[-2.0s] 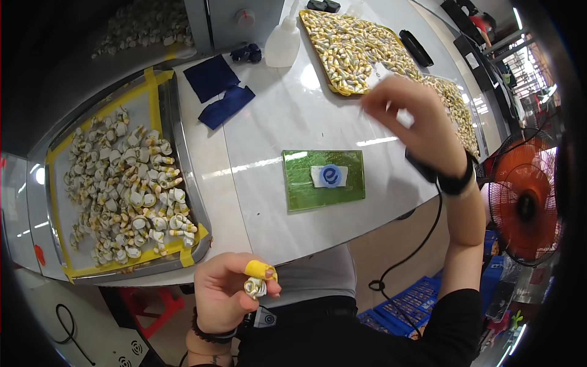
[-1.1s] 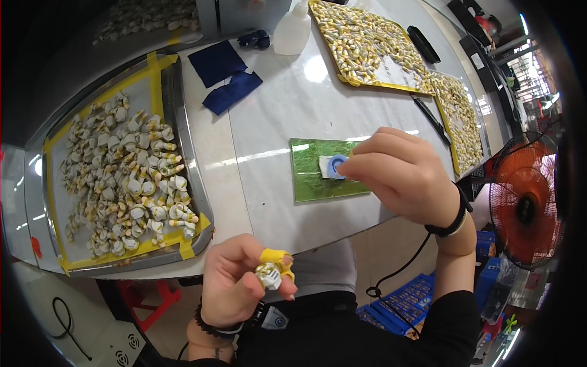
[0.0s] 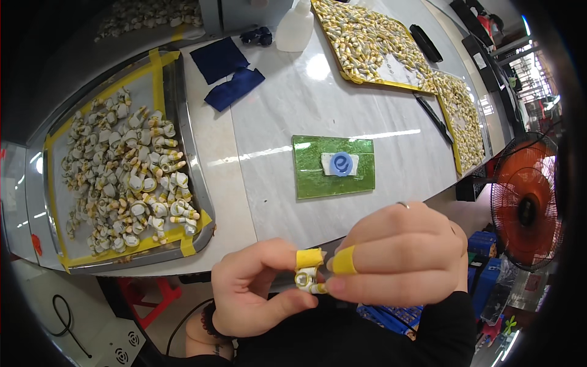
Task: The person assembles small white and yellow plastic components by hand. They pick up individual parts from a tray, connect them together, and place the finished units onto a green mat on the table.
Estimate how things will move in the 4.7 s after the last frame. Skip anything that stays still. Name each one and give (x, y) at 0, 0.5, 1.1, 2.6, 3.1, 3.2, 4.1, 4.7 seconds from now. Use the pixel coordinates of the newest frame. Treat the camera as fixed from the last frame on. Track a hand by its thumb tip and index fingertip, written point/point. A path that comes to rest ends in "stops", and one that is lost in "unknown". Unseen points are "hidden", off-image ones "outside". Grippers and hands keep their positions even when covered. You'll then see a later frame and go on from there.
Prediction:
white and gold figurine torso: (305, 279) (281, 275) (274, 259) (285, 275) (308, 290) (310, 292) (316, 284) (138, 258)
small white and yellow figurine arm: (318, 288) (299, 280) (289, 262) (305, 281) (329, 296) (331, 295) (327, 298) (156, 269)
small white and yellow figurine arm: hidden hidden hidden hidden (320, 280) (320, 280) (314, 291) (143, 272)
left hand: (315, 297)/(305, 255) (300, 288)/(279, 257) (289, 272)/(267, 248) (303, 286)/(277, 258) (328, 297)/(303, 277) (335, 300)/(305, 278) (315, 294)/(307, 269) (125, 254)/(117, 246)
right hand: (346, 281)/(339, 278) (489, 128)/(492, 118) (458, 111)/(459, 106) (363, 201)/(360, 196) (333, 275)/(337, 272) (332, 277)/(336, 272) (335, 290)/(334, 276) (369, 276)/(370, 262)

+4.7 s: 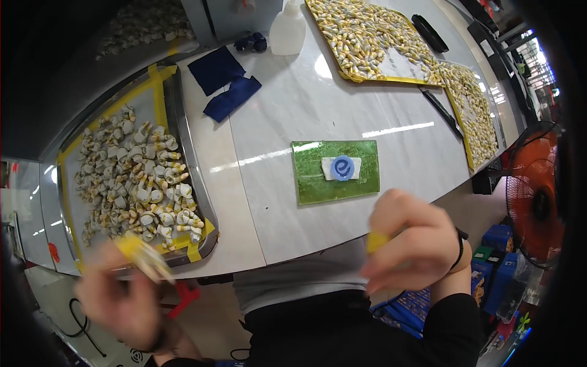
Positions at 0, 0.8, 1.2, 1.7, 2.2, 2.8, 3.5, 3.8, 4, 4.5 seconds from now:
white and gold figurine torso: hidden hidden (240, 349) (275, 279) (281, 268) (279, 276) (309, 297) (315, 296) (313, 276) (316, 282)
small white and yellow figurine arm: hidden hidden hidden hidden (349, 166) hidden hidden hidden hidden (330, 288)
left hand: (135, 257)/(129, 250) (109, 50)/(107, 38) (260, 342)/(251, 309) (275, 304)/(275, 256) (278, 281)/(295, 258) (269, 293)/(295, 254) (284, 283)/(317, 286) (297, 281)/(323, 289) (312, 288)/(323, 260) (322, 296)/(311, 266)
right hand: (367, 282)/(365, 269) (449, 187)/(456, 181) (419, 59)/(418, 54) (402, 85)/(395, 77) (376, 168)/(377, 166) (369, 180)/(367, 172) (325, 264)/(318, 277) (331, 263)/(325, 274) (335, 271)/(323, 270) (365, 264)/(360, 264)

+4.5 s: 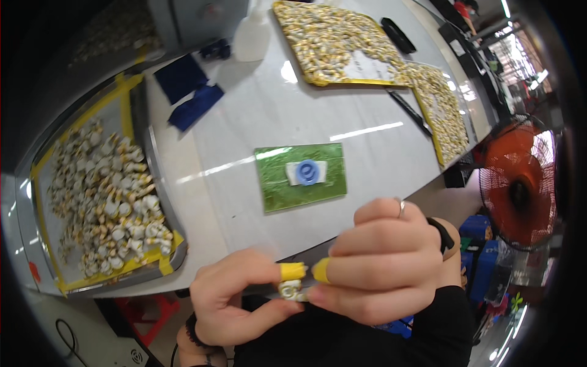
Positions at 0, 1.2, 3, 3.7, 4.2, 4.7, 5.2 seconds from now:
white and gold figurine torso: (290, 290) (258, 275) (291, 305) (272, 282) (295, 301) (292, 284) (295, 284)
small white and yellow figurine arm: (304, 295) (274, 281) (312, 310) (279, 296) (303, 314) (294, 294) (300, 294)
small white and yellow figurine arm: hidden (388, 109) (292, 292) (261, 292) (291, 305) (284, 281) (288, 281)
left hand: (298, 303)/(283, 274) (270, 289)/(260, 257) (297, 301)/(287, 290) (287, 293)/(271, 261) (297, 311)/(296, 296) (285, 293)/(293, 276) (290, 292)/(296, 279)
right hand: (338, 268)/(332, 269) (399, 107)/(389, 100) (297, 291)/(314, 287) (311, 294)/(305, 279) (307, 314)/(306, 300) (304, 298)/(299, 278) (301, 297)/(304, 281)

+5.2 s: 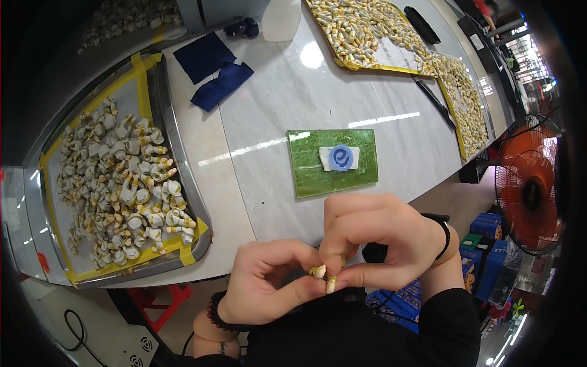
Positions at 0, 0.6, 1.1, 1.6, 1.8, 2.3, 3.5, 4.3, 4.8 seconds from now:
white and gold figurine torso: hidden hidden hidden (269, 349) (280, 315) (303, 271) (329, 281) (337, 278) (316, 277)
small white and yellow figurine arm: hidden hidden hidden hidden hidden (348, 159) (332, 272) (345, 265) (318, 266)
left hand: (321, 283)/(326, 269) (73, 163)/(71, 134) (110, 40)/(104, 30) (287, 359)/(278, 335) (285, 328)/(298, 300) (305, 292)/(317, 251) (302, 262)/(342, 274) (321, 270)/(348, 265) (291, 278)/(333, 261)
right hand: (332, 288)/(337, 272) (379, 270)/(381, 254) (398, 231)/(405, 222) (380, 49)/(377, 42) (380, 39)/(382, 37) (371, 164)/(362, 156) (348, 257)/(346, 261) (441, 201)/(446, 191) (462, 107)/(463, 103)

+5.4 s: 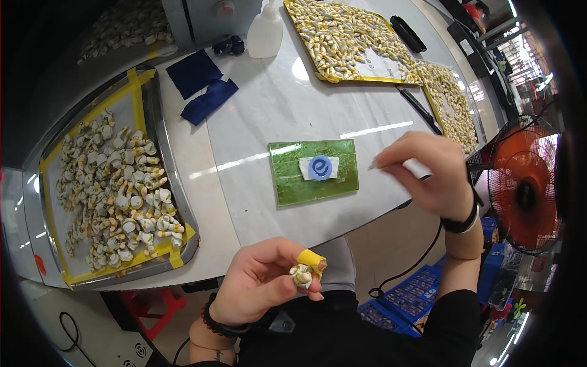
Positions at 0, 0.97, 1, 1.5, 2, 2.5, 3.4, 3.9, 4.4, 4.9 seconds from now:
white and gold figurine torso: (301, 276) (305, 298) (306, 298) (314, 297) (310, 285) (315, 287) hidden hidden hidden hidden
small white and yellow figurine arm: (304, 278) (327, 302) (328, 302) (334, 300) (319, 296) (322, 300) hidden hidden hidden hidden
small white and yellow figurine arm: (372, 166) (326, 280) (325, 280) (322, 286) (304, 287) (309, 287) hidden hidden hidden hidden
left hand: (284, 283)/(315, 259) (317, 301)/(303, 278) (319, 301)/(305, 278) (325, 302)/(307, 285) (311, 295)/(311, 270) (313, 301)/(317, 284) (72, 184)/(72, 156) (97, 53)/(95, 43) outside/(256, 366) (296, 333)/(302, 305)
right hand: (390, 163)/(386, 154) (339, 270)/(336, 266) (339, 271)/(336, 268) (334, 282)/(334, 277) (335, 294)/(333, 279) (328, 299)/(327, 280) (384, 279)/(395, 247) (421, 176)/(431, 168) (377, 52)/(376, 46) (389, 47)/(392, 43)

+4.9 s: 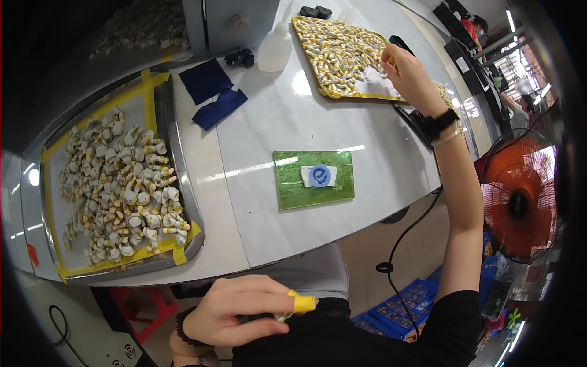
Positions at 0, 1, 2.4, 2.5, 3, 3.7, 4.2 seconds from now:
white and gold figurine torso: (283, 316) (281, 298) (287, 276) (291, 278) (296, 285) (301, 283) (263, 269)
small white and yellow figurine arm: hidden hidden (309, 263) (295, 267) (302, 276) (313, 288) (278, 276)
left hand: (291, 330)/(296, 303) (289, 314)/(286, 285) (262, 272)/(293, 275) (271, 267)/(295, 276) (282, 272)/(297, 276) (310, 294)/(300, 265) (275, 278)/(256, 248)
right hand: (385, 65)/(388, 62) (386, 72)/(382, 67) (330, 231)/(322, 236) (313, 254)/(307, 253) (312, 271)/(303, 255) (340, 275)/(330, 272) (439, 104)/(433, 90)

